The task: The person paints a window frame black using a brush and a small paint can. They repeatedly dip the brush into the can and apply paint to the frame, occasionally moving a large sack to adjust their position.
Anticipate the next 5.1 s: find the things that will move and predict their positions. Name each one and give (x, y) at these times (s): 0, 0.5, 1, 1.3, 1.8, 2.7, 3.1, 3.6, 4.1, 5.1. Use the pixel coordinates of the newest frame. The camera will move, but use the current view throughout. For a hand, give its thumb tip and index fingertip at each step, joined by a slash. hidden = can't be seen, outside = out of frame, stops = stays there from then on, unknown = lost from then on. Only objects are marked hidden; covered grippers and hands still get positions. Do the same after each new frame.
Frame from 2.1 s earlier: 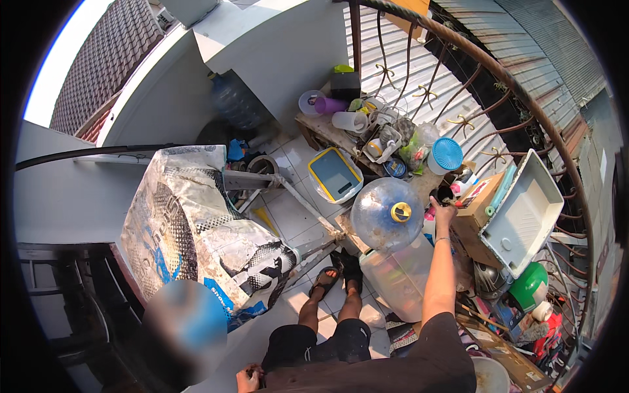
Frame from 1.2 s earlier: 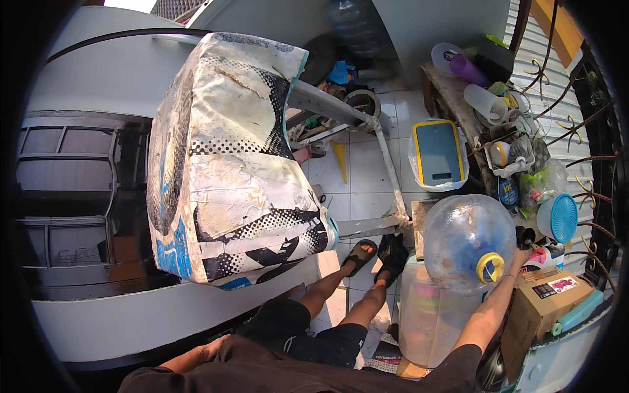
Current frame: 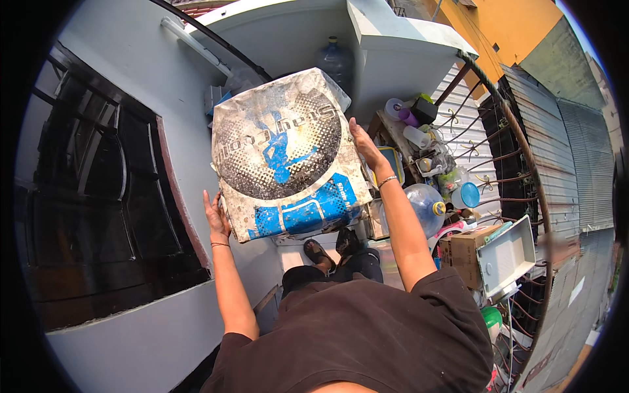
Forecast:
stepladder covered with a white and blue printed sack: (285, 157) (274, 161) (284, 156) (289, 157) (294, 165) (301, 162) (295, 163) (291, 166) (292, 157) (292, 154)
left hand: (204, 193)/(224, 188) (206, 179)/(219, 173) (218, 174)/(232, 170) (225, 175)/(237, 171) (230, 179)/(242, 177) (242, 176)/(244, 175) (241, 191)/(242, 183) (233, 177)/(229, 183) (240, 164)/(237, 166) (239, 151)/(238, 156)
right hand: (350, 119)/(346, 123) (311, 137)/(328, 135) (328, 138)/(341, 131) (334, 138)/(349, 131) (346, 143)/(352, 138) (364, 137)/(367, 143) (346, 142)/(362, 145) (349, 151)/(364, 167) (353, 134)/(357, 146) (362, 125)/(359, 130)

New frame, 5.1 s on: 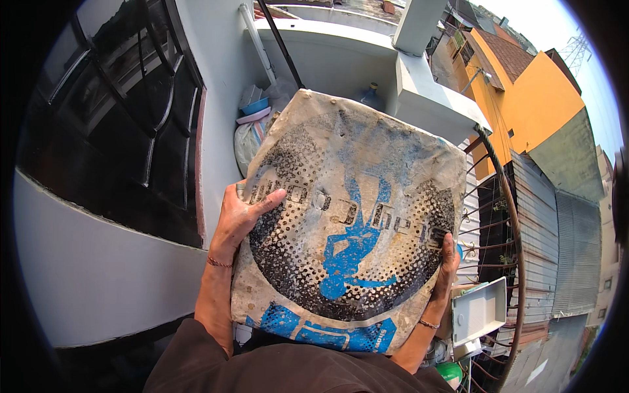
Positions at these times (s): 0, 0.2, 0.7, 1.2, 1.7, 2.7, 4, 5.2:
stepladder covered with a white and blue printed sack: (349, 224) (351, 224) (352, 219) (342, 221) (346, 223) (364, 203) (357, 217) (361, 201)
left hand: (284, 195)/(273, 190) (285, 191)/(275, 189) (287, 184)/(279, 171) (277, 190)/(272, 177) (284, 195)/(278, 187) (298, 189)/(288, 185) (304, 243)/(264, 221) (334, 280)/(302, 252)
right hand: (448, 237)/(435, 231) (451, 236)/(440, 228) (446, 229)/(445, 224) (434, 223)/(422, 232) (441, 217)/(429, 217) (443, 172)/(440, 178) (442, 192)/(448, 198) (424, 253)/(440, 249)

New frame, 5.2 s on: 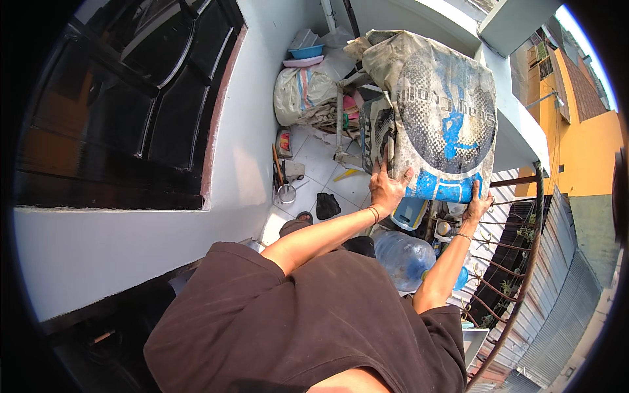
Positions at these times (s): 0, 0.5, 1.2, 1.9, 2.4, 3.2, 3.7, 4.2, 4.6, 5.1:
stepladder covered with a white and blue printed sack: (432, 118) (441, 128) (436, 150) (445, 152) (415, 142) (392, 124) (415, 135) (438, 145) (395, 140) (395, 140)
small black paint can: hidden (441, 277) (441, 277) (441, 277) (441, 277) (437, 277) (457, 285) (491, 263) (471, 227) (278, 242)
red-handled paintbrush: hidden hidden hidden (447, 285) (447, 285) (443, 285) (464, 298) (503, 284) (507, 248) (273, 254)
left hand: (412, 171)/(385, 147) (389, 179)/(365, 157) (366, 183)/(337, 148) (367, 185)/(340, 147) (367, 180)/(375, 150) (372, 177)/(377, 146) (372, 172)/(380, 140) (392, 181)/(403, 151) (394, 239)/(392, 189) (298, 244)/(264, 214)
right hand: (475, 180)/(486, 184) (465, 187)/(483, 194) (445, 207)/(471, 218) (439, 213)/(469, 219) (426, 286)/(425, 293) (429, 273)/(437, 280) (449, 286)/(460, 293) (487, 264)/(504, 268) (461, 237)/(497, 219) (273, 279)/(272, 224)

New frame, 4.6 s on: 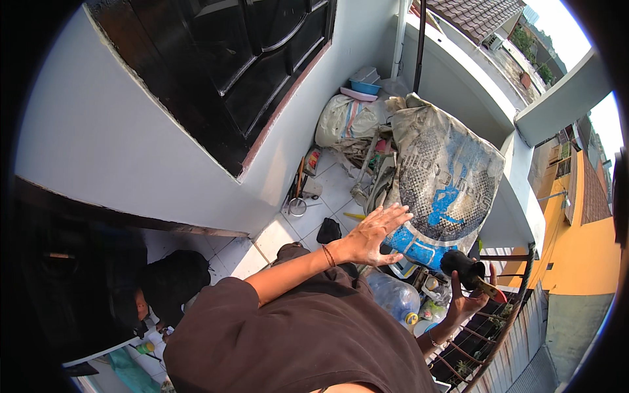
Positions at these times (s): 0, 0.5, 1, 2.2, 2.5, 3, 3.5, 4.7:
small black paint can: (462, 268) (306, 221) (280, 210) (313, 211) (314, 211) (317, 213) (319, 209) (267, 195)
red-handled paintbrush: (489, 289) (328, 216) (286, 211) (330, 212) (352, 205) (349, 221) (372, 200) (345, 142)
left hand: (399, 258)/(411, 216) (321, 232)/(309, 193) (300, 222)/(278, 190) (327, 220)/(313, 195) (332, 216)/(318, 192) (332, 221)/(318, 198) (334, 213)/(322, 192) (283, 209)/(273, 193)
right hand: (453, 273)/(486, 265) (297, 249)/(316, 202) (292, 218)/(291, 202) (334, 224)/(333, 213) (351, 212)/(354, 201) (356, 235)/(353, 220) (375, 208)/(379, 193) (367, 160)/(365, 157)

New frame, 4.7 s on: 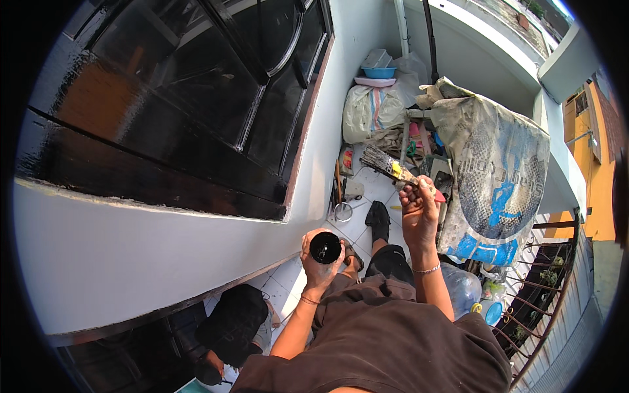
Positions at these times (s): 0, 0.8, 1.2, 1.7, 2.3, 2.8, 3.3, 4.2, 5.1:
small black paint can: (325, 249) (335, 198) (341, 178) (342, 167) (347, 163) (351, 160) (352, 157) hidden (349, 158)
red-handled paintbrush: (399, 173) (367, 76) (347, 56) (340, 51) (342, 48) (341, 49) (339, 52) (341, 62) (337, 52)
left hand: (340, 248)/(327, 235) (356, 195)/(336, 181) (359, 178)/(339, 165) (360, 168)/(339, 156) unknown
right hand: (423, 183)/(418, 178) (375, 79)/(372, 79) (352, 56)/(348, 56) (342, 51)/(341, 52) (345, 49)/(343, 50) (344, 49)/(341, 51) (343, 51)/(340, 53) (345, 62)/(342, 64) (341, 51)/(338, 53)

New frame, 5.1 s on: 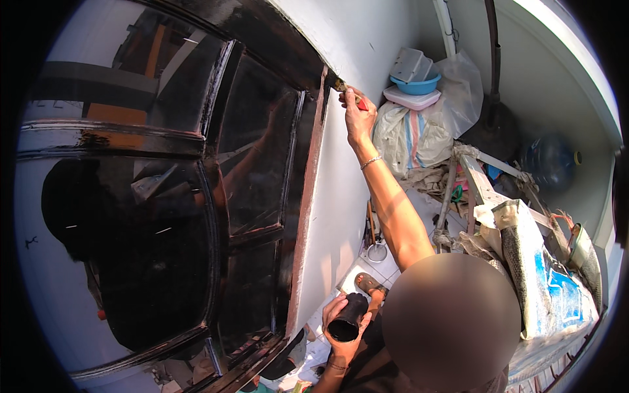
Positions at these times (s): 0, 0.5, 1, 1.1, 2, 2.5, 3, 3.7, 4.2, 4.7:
red-handled paintbrush: (345, 90) (348, 88) (345, 83) (343, 95) (345, 104) (353, 89) (339, 112) (361, 96) (354, 111) (343, 104)
right hand: (351, 90)/(349, 90) (349, 90)/(349, 87) (346, 83)/(346, 82) (340, 89)/(338, 89) (355, 97)/(347, 98) (358, 94)/(351, 92) (341, 111)/(338, 108) (366, 98)/(358, 96) (368, 107)/(366, 114) (356, 96)/(346, 108)

